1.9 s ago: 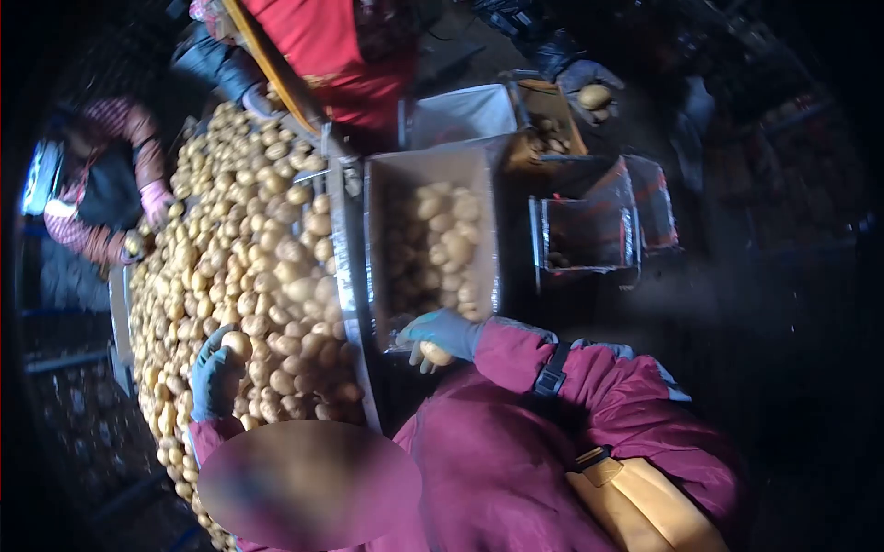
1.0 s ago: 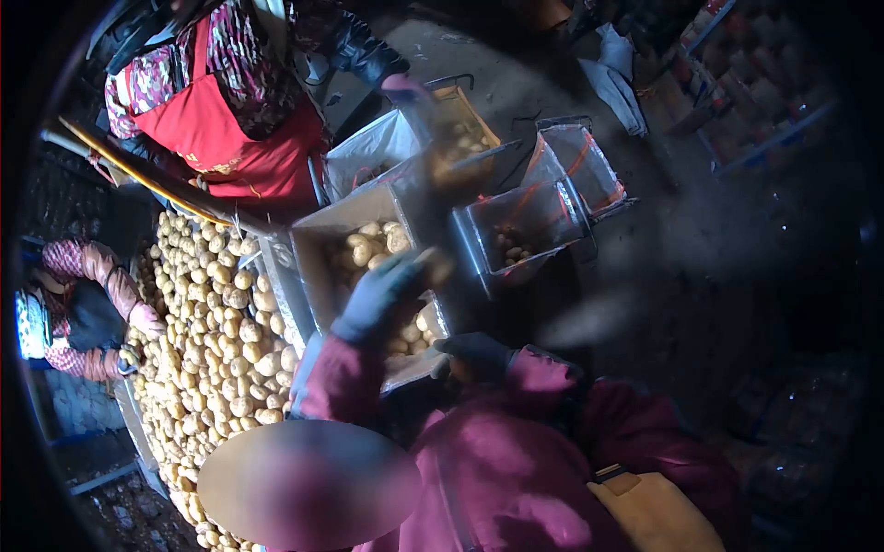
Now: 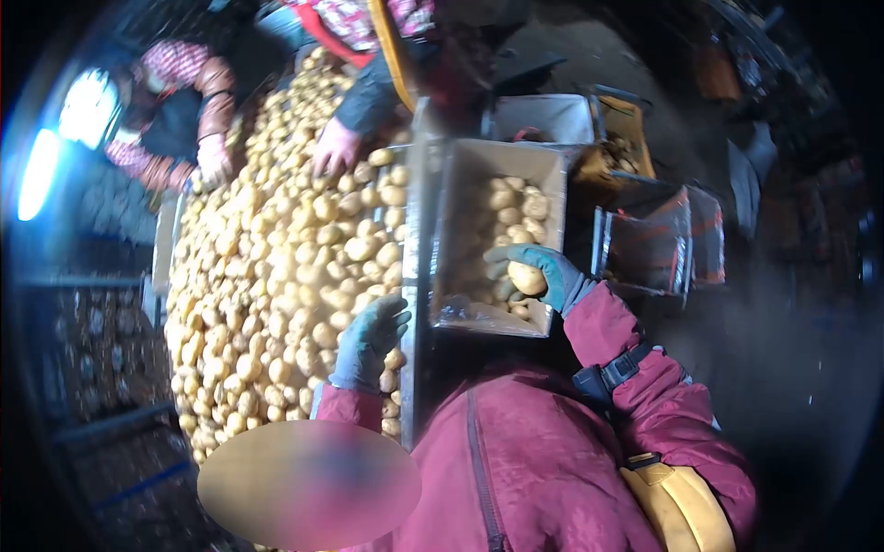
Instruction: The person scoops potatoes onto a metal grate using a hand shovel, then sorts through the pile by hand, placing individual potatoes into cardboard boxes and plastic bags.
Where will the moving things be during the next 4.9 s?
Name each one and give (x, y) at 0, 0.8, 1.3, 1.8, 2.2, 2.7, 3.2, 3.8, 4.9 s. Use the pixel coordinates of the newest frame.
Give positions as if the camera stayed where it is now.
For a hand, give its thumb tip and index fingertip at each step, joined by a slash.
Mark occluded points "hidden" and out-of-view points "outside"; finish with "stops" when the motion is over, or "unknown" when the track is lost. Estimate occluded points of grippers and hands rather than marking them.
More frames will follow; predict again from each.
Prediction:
oval yellow potato: (526, 276) (376, 265) (309, 261) hidden hidden hidden hidden (303, 297) (724, 269)
pale yellow potato: hidden hidden hidden hidden hidden hidden hidden (266, 308) (731, 240)
left hand: (373, 306)/(393, 298) (293, 366)/(270, 348) (259, 410)/(228, 403) stops
right hand: (513, 253)/(491, 258) (311, 276)/(306, 270) (299, 243)/(298, 255) (266, 288)/(263, 278) (271, 281)/(269, 269) (244, 294)/(242, 278) (250, 285)/(248, 278) (274, 296)/(268, 288) (725, 236)/(726, 232)

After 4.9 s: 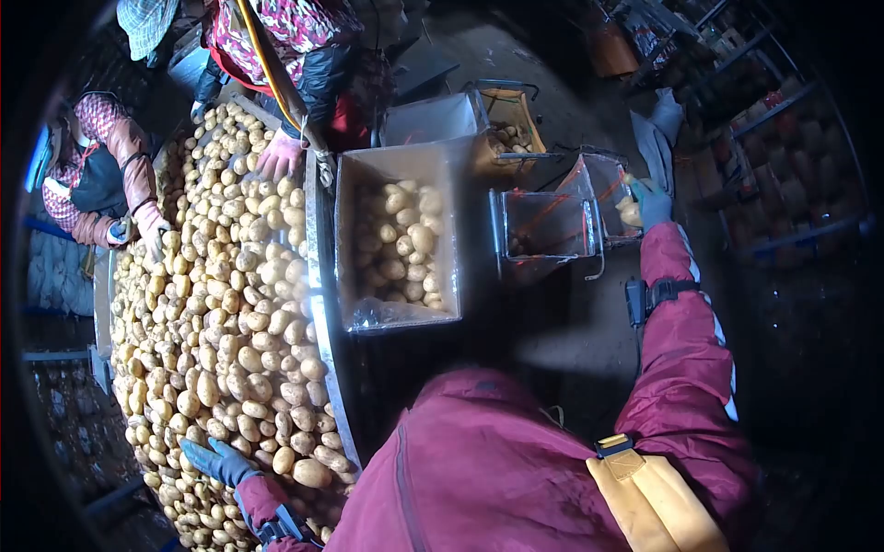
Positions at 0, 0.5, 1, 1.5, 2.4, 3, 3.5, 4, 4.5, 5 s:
oval yellow potato: (631, 214) (471, 252) (346, 283) (239, 320) hidden hidden hidden hidden hidden hidden
large pale oval potato: hidden hidden hidden hidden (166, 240) (185, 244) (273, 280) (533, 214) hidden hidden
right hand: (623, 182)/(625, 179) (460, 211)/(445, 232) (328, 261)/(324, 283) (223, 309)/(229, 309) (174, 241)/(165, 231) (180, 226)/(181, 246) (253, 276)/(254, 284) (527, 173)/(528, 172) (215, 340)/(207, 326) (193, 296)/(189, 290)

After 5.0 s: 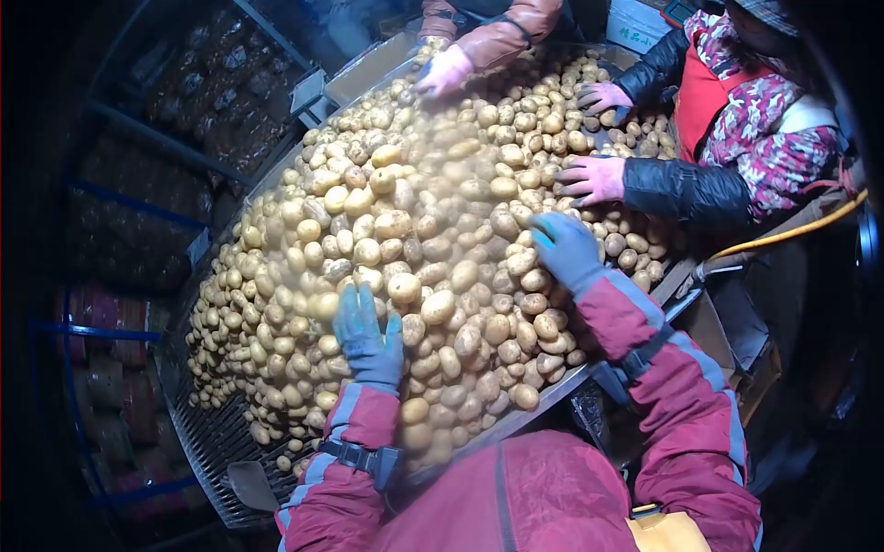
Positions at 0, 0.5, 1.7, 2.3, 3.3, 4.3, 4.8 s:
small brown potato: hidden (526, 196) hidden (531, 270) (704, 448) hidden hidden
oblong tan potato: hidden hidden (374, 155) (490, 248) (715, 421) hidden hidden
right hand: (532, 236)/(531, 224) (524, 181)/(513, 186) (397, 171)/(391, 150) (505, 235)/(482, 225) (730, 426)/(716, 409) (681, 404)/(679, 403) (730, 416)/(733, 407)

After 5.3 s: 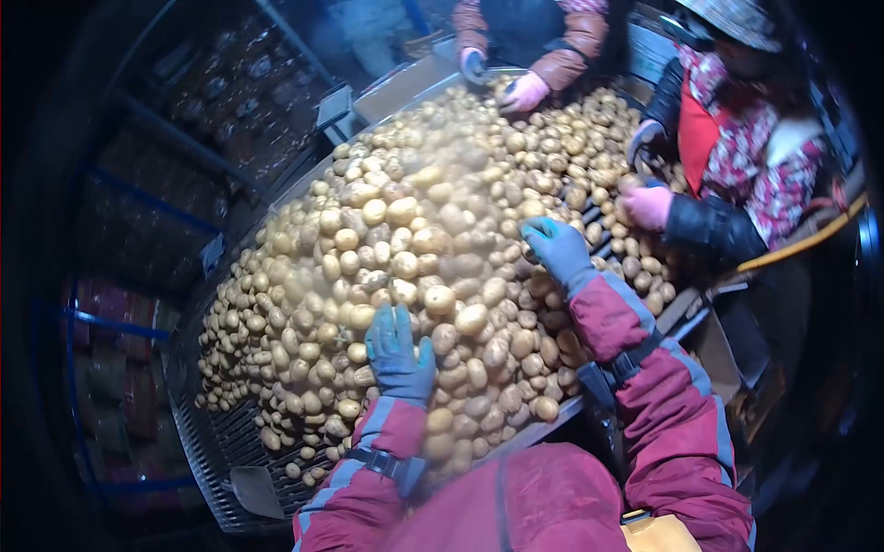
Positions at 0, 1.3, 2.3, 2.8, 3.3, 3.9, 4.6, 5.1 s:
yellow potato: hidden hidden (700, 448) (679, 502) hidden hidden hidden hidden
left hand: (427, 342)/(402, 306) (423, 337)/(400, 303) (418, 327)/(403, 301) (414, 328)/(397, 300) (426, 333)/(404, 307) stops
right hand: (524, 230)/(521, 226) (387, 205)/(398, 193) (696, 446)/(702, 443) (710, 487)/(699, 484) (720, 368)/(703, 359) (438, 219)/(439, 202) (519, 196)/(524, 179) (558, 203)/(557, 201)

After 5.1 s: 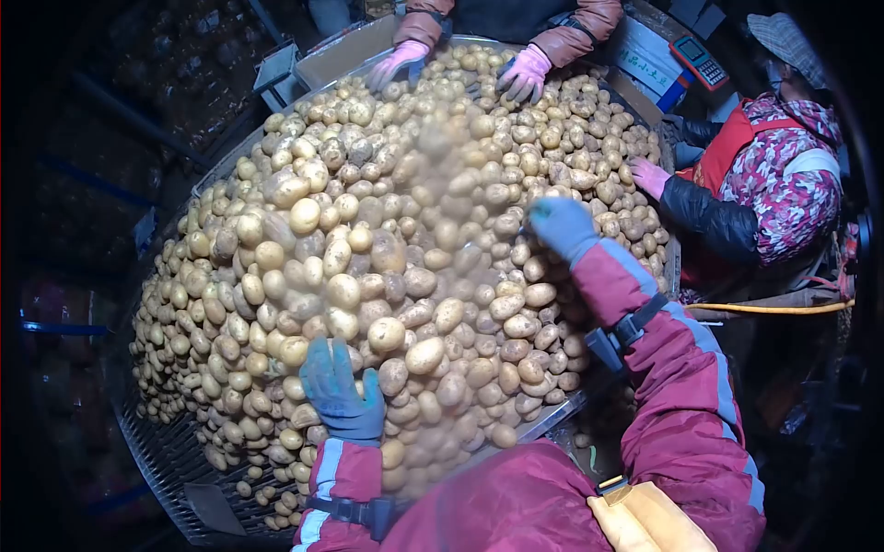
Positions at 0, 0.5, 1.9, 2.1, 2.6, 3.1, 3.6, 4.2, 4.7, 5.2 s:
blemished tan potato: hidden hidden hidden hidden hidden hidden (600, 343) (610, 479) (596, 502) (625, 521)
small yellow potato: hidden hidden hidden hidden hidden hidden (586, 300) (620, 460) (608, 487) (636, 505)
scrap of pale string: hidden hidden hidden hidden (543, 155) (531, 167) (591, 281) (642, 439) (627, 475) (654, 489)
left hand: (370, 373)/(341, 340) (372, 372)/(341, 340) (370, 374)/(338, 338) (370, 374)/(338, 337) (371, 373)/(338, 340) (371, 375)/(340, 338) (375, 376)/(346, 344) (363, 364)/(341, 342) (353, 359)/(336, 336) (354, 356)/(336, 333)
right hand: (533, 213)/(531, 208) (549, 177)/(560, 153) (577, 162)/(582, 160) (577, 176)/(585, 172) (534, 172)/(546, 159) (531, 180)/(536, 170) (597, 310)/(578, 285) (633, 453)/(618, 444) (621, 485)/(613, 474) (654, 499)/(638, 499)

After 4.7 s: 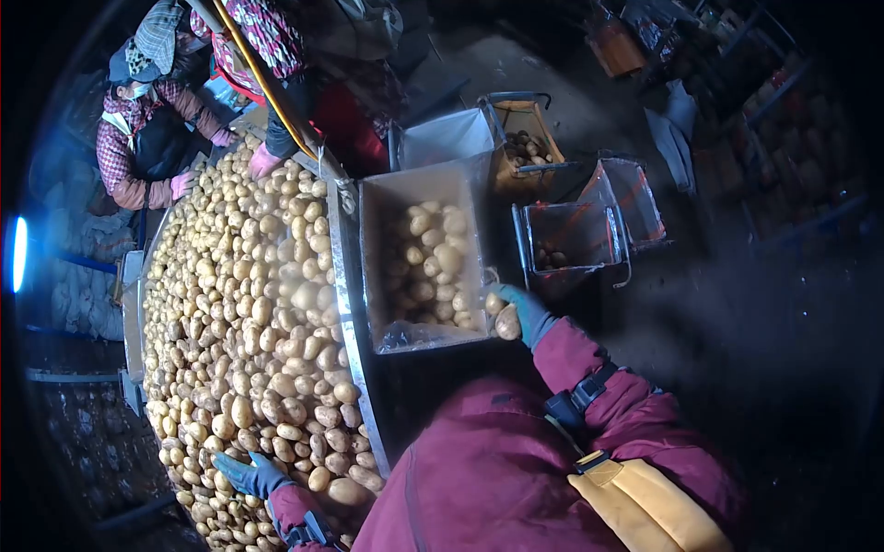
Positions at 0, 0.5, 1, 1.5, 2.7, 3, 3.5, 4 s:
blemished tan potato: (508, 322) (520, 304) (619, 224) hidden hidden hidden hidden hidden
small yellow potato: (495, 302) (500, 284) hidden hidden hidden hidden hidden hidden
scrap of pale string: (490, 275) (488, 255) hidden hidden hidden hidden hidden hidden
small pale potato: hidden hidden hidden hidden hidden hidden (230, 249) (215, 275)
right hand: (497, 286)/(483, 291) (505, 258)/(494, 280) (607, 186)/(607, 185) (370, 243)/(363, 242) (254, 267)/(252, 262) (245, 260)/(250, 257) (224, 258)/(229, 250) (202, 269)/(209, 275)

